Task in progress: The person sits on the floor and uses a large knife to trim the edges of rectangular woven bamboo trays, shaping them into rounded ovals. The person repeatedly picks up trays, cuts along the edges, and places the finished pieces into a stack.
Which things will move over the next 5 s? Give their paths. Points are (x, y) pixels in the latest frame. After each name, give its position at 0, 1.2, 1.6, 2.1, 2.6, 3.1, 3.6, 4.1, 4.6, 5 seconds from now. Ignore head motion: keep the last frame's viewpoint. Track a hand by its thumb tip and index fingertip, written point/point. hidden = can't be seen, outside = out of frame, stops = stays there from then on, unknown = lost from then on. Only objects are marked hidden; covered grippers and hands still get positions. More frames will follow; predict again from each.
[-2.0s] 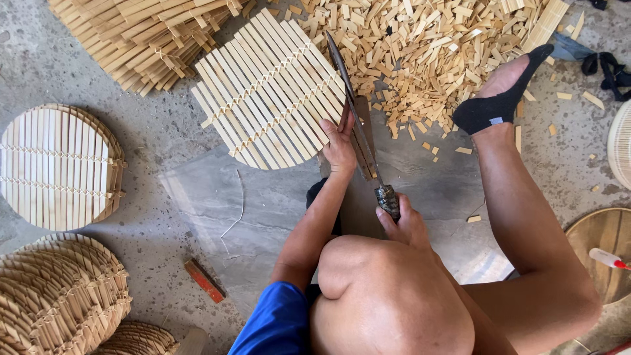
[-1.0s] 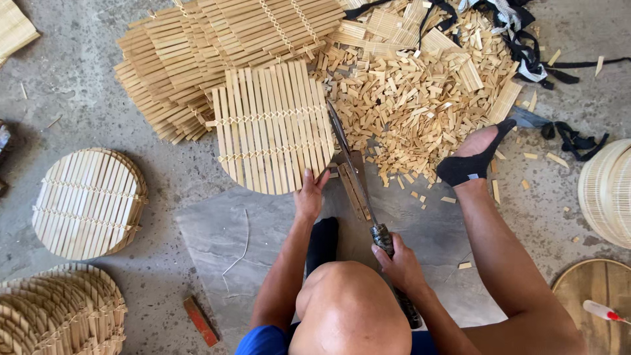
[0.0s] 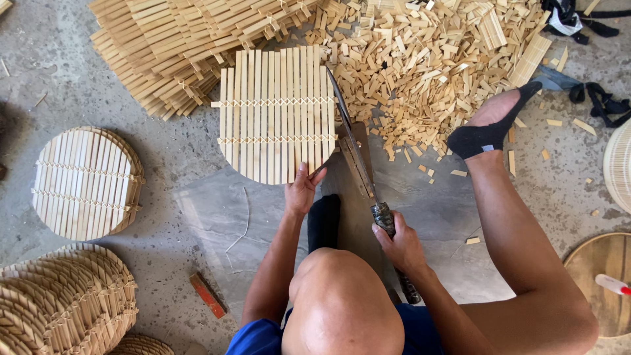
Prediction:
round woven bamboo slat tray: (276, 116) (281, 112) (275, 112) (283, 110) (290, 111) (287, 112) (283, 107) (293, 114) (288, 114) (287, 110)
large knife with wrapped handle: (371, 183) (370, 178) (375, 187) (375, 184) (383, 187) (381, 191) (374, 186) (379, 191) (375, 180) (381, 187)
left hand: (301, 164)/(306, 154) (293, 167)/(294, 155) (283, 164)/(284, 151) (280, 164)/(282, 152) (267, 161)/(275, 149) (265, 160)/(270, 149) (248, 165)/(255, 154) (299, 163)/(302, 153) (292, 165)/(293, 154) (288, 168)/(291, 157)
right hand: (377, 227)/(388, 216) (377, 223)/(388, 211) (380, 233)/(389, 220) (380, 231)/(393, 219) (384, 228)/(396, 216) (386, 234)/(399, 223) (379, 226)/(391, 217) (383, 229)/(396, 221) (382, 221)/(396, 215) (384, 229)/(397, 223)

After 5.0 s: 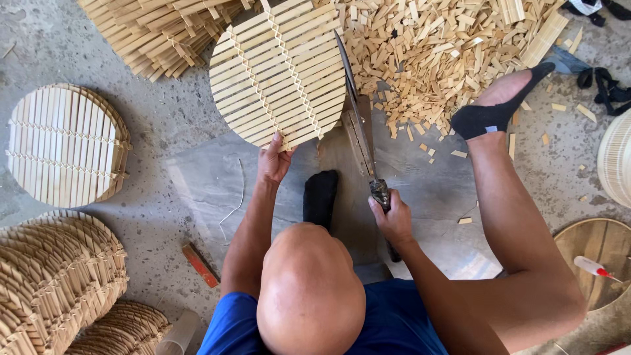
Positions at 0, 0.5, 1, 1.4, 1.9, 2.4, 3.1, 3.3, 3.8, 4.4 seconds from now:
round woven bamboo slat tray: (278, 75) (278, 88) (282, 84) (281, 84) (276, 79) (276, 74) (277, 85) (275, 76) (275, 81) (271, 80)
left hand: (277, 136)/(281, 126) (269, 141)/(272, 130) (267, 135)/(272, 127) (268, 136)/(274, 128) (261, 129)/(265, 120) (258, 142)/(273, 129) (283, 132)/(286, 123) (282, 131)/(284, 120) (266, 120)/(268, 108) (260, 124)/(262, 110)

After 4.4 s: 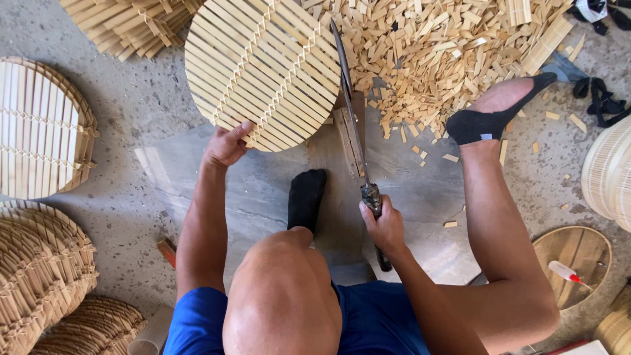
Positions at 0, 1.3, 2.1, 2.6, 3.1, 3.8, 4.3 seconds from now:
round woven bamboo slat tray: (262, 73) (266, 67) (241, 72) (27, 140) outside stops
large knife with wrapped handle: (363, 163) (368, 151) (362, 154) (369, 145) (368, 160) (352, 156) (348, 146)
left hand: (248, 124)/(251, 106) (242, 123)/(245, 109) (224, 128)/(229, 119) (93, 153)/(101, 143) (230, 158)/(243, 159) outside outside
right hand: (363, 204)/(375, 203) (367, 200)/(379, 197) (357, 193)/(367, 189) (361, 188)/(374, 186) (365, 196)/(378, 193) (350, 192)/(360, 188) (351, 186)/(360, 180)

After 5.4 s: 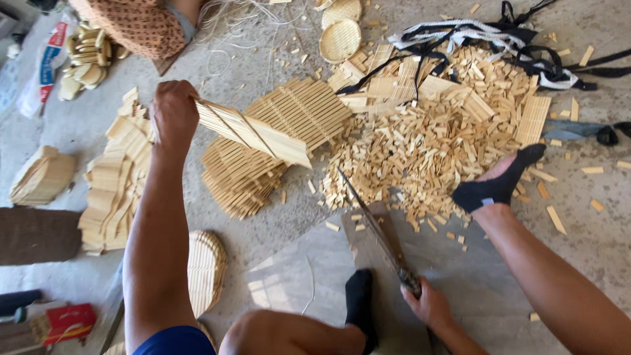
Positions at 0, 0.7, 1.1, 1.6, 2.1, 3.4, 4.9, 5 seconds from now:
rough-edged woven bamboo slat tray: (248, 131) (361, 264) (413, 226) (397, 221) (403, 222) (269, 242) (286, 236) (286, 235)
large knife with wrapped handle: (391, 251) (415, 259) (415, 259) (415, 259) (415, 259) (415, 259) (415, 245) (417, 243)
left hand: (189, 99)/(197, 99) (288, 212)/(308, 193) (336, 223)/(350, 214) (332, 228)/(340, 219) (340, 227)/(347, 218) (300, 290)/(301, 274) (311, 268)/(315, 258) (313, 268)/(318, 259)
right hand: (402, 285)/(417, 279) (441, 233)/(427, 225) (485, 216)/(476, 207) (461, 228)/(446, 220) (459, 234)/(450, 223) (339, 235)/(342, 237) (384, 317)/(399, 300) (389, 317)/(403, 299)

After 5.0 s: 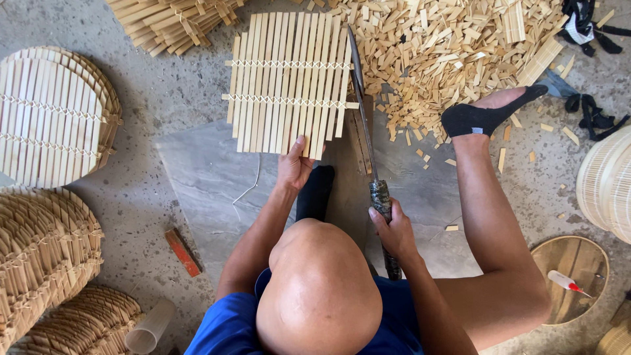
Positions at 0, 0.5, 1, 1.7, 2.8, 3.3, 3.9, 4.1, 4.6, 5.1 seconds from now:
rough-edged woven bamboo slat tray: (289, 84) (287, 86) (288, 86) (284, 86) (285, 73) (281, 79) (285, 69) (280, 65) (289, 69) (290, 73)
left hand: (301, 138)/(306, 131) (300, 147)/(299, 133) (293, 147)/(294, 134) (288, 146)/(288, 132) (281, 140)/(280, 125) (275, 141)/(276, 124) (267, 134)/(269, 116) (251, 134)/(249, 124) (300, 132)/(308, 122) (298, 133)/(301, 125)

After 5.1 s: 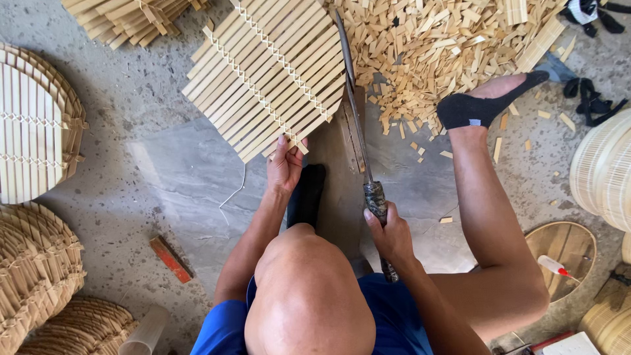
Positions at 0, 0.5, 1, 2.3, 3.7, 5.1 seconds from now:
rough-edged woven bamboo slat tray: (270, 72) (261, 74) (257, 64) (254, 59) (269, 64) (262, 58)
left hand: (281, 138)/(284, 128) (273, 140)/(276, 130) (261, 131)/(264, 121) (244, 130)/(251, 119) (277, 121)/(278, 111) (268, 121)/(268, 108)

